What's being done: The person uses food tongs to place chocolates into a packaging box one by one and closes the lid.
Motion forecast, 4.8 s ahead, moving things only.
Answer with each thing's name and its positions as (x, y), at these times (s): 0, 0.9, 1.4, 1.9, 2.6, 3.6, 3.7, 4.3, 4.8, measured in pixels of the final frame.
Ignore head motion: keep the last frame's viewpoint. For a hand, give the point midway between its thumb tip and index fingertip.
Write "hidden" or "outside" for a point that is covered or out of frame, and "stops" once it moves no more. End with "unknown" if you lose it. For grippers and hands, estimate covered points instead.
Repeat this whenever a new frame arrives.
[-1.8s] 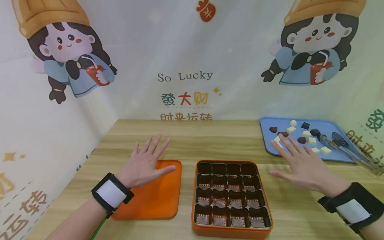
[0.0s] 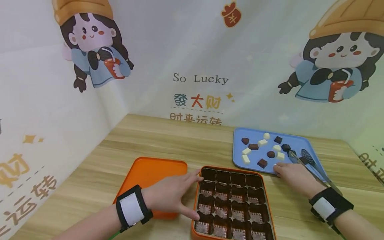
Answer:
blue plastic tray: (276, 152) (244, 152) (240, 154) stops
metal food tongs: (313, 169) (313, 169) (313, 169) (298, 179) (284, 166) (276, 161) (283, 150) (281, 153) (277, 155)
dark square chocolate: (304, 161) (304, 161) (304, 161) (304, 161) (304, 161) (304, 161) (304, 161) (304, 161) (263, 156)
left hand: (197, 190) (192, 194) (191, 195) (193, 194) (195, 188) (190, 191) (190, 191) (197, 181) (198, 183)
right hand: (268, 170) (233, 171) (229, 172) (249, 157) (265, 159) (265, 162) (271, 152) (271, 155) (271, 159)

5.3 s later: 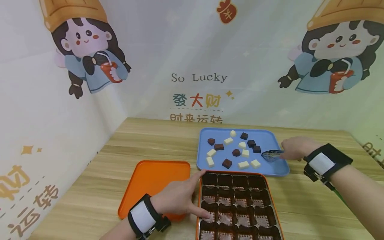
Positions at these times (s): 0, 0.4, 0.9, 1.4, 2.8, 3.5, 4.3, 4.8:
metal food tongs: (278, 155) (278, 150) (244, 160) (217, 174) (265, 137) (267, 143) (262, 148) (234, 172)
dark square chocolate: (266, 155) (266, 151) (227, 164) (208, 178) (209, 183) (209, 183) hidden hidden
dark square chocolate: (257, 149) (257, 149) (257, 149) (257, 149) (257, 149) (256, 149) (246, 152) (224, 177)
right hand: (272, 155) (273, 151) (242, 159) (219, 166) (259, 142) (265, 138) (257, 148) (236, 167)

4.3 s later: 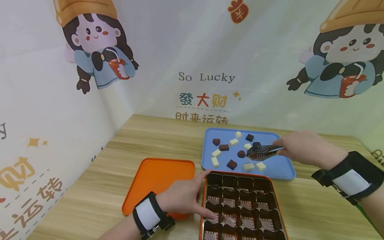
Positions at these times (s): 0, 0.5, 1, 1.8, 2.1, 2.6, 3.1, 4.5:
metal food tongs: (269, 151) (240, 174) (251, 157) (267, 132) (269, 137) (266, 143) (267, 144) (253, 181)
dark square chocolate: (252, 154) (230, 178) (229, 181) (229, 185) (229, 185) hidden hidden hidden
dark square chocolate: (257, 145) (257, 145) (257, 145) (257, 145) (257, 145) (257, 146) (257, 149) (246, 184)
right hand: (264, 150) (243, 169) (226, 171) (264, 135) (268, 134) (263, 139) (265, 142) (256, 172)

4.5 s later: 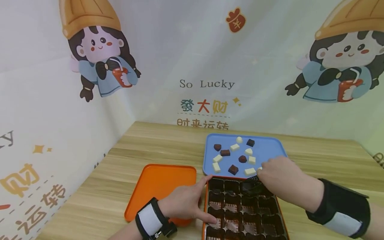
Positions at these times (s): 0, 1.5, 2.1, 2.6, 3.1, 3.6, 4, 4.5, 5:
metal food tongs: (255, 185) (274, 136) (260, 139) (259, 141) (272, 138) (286, 171) (280, 185) (263, 189) (264, 187)
dark square chocolate: (251, 143) (251, 143) (250, 142) (249, 143) (256, 137) (262, 170) (265, 188) hidden hidden
right hand: (257, 176) (271, 138) (258, 140) (258, 141) (267, 139) (284, 167) (281, 181) (261, 175) (261, 172)

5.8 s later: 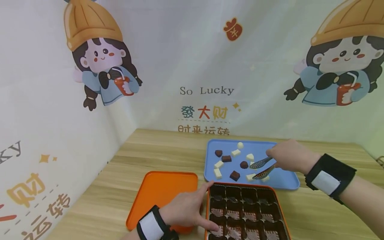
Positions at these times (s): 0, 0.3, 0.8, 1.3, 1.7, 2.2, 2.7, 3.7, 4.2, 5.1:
metal food tongs: (266, 167) (261, 170) (261, 168) (242, 182) (230, 198) (219, 208) (219, 207) (222, 169) (221, 171) (251, 175)
white rectangular chocolate: (251, 177) (251, 176) (249, 172) (224, 184) (217, 203) (215, 206) (216, 208) (218, 210) stops
white rectangular chocolate: (218, 173) (218, 173) (218, 173) (218, 173) (218, 173) (218, 173) (218, 173) (218, 173) (219, 173) (231, 177)
right hand: (263, 161) (258, 164) (259, 165) (245, 178) (234, 194) (220, 193) (220, 193) (224, 164) (220, 164) (250, 177)

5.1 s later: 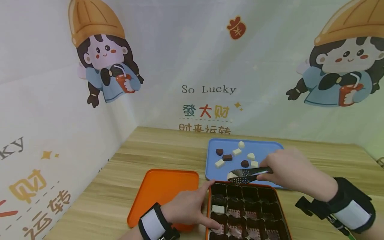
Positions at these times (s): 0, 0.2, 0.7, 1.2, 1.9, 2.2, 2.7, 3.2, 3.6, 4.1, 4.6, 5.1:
metal food tongs: (252, 174) (250, 192) (244, 202) (236, 211) (244, 182) (233, 155) (228, 158) (228, 161) (230, 160) (263, 181) (271, 199) (256, 208)
white rectangular chocolate: (232, 176) (232, 196) (234, 207) (233, 212) stops
white rectangular chocolate: (220, 163) (220, 163) (220, 163) (220, 163) (220, 163) (220, 163) (220, 163) (218, 166) (216, 163) (240, 180) (255, 204) (251, 209)
right hand: (251, 176) (251, 189) (247, 197) (234, 194) (244, 178) (235, 155) (228, 154) (229, 157) (232, 159) (262, 178) (274, 198) (258, 189)

